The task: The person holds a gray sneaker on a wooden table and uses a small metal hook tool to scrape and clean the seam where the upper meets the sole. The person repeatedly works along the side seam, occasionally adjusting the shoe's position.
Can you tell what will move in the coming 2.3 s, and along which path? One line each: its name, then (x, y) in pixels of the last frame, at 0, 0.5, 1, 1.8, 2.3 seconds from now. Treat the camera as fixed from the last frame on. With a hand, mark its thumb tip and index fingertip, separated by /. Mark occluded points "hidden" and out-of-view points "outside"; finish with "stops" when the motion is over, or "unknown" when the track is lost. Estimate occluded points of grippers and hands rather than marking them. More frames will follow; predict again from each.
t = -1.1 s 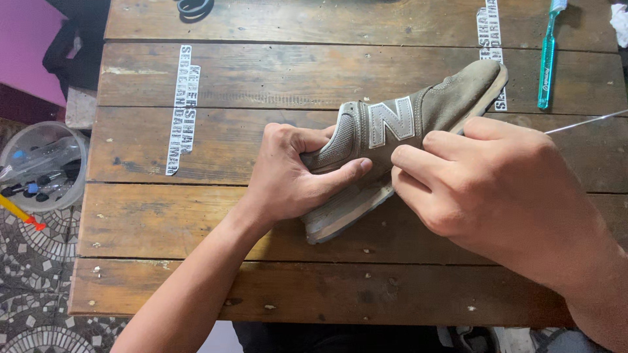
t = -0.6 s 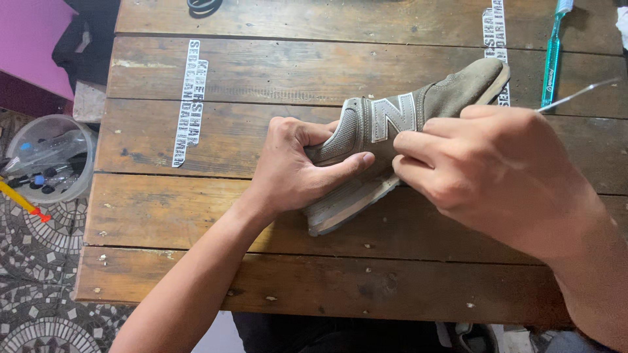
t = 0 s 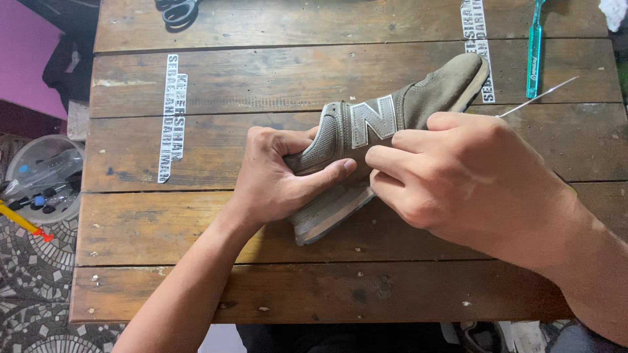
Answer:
thin metal hook tool: (512, 110) (516, 122) (507, 136) (510, 97) (523, 113)
left hand: (352, 162)/(307, 178) (353, 162)/(300, 176) (352, 161)/(283, 170) (353, 162)/(287, 172) (353, 163)/(288, 174)
right hand: (400, 145)/(425, 204) (405, 149)/(425, 203) (388, 172)/(404, 202) (426, 147)/(402, 181) (395, 156)/(423, 198)

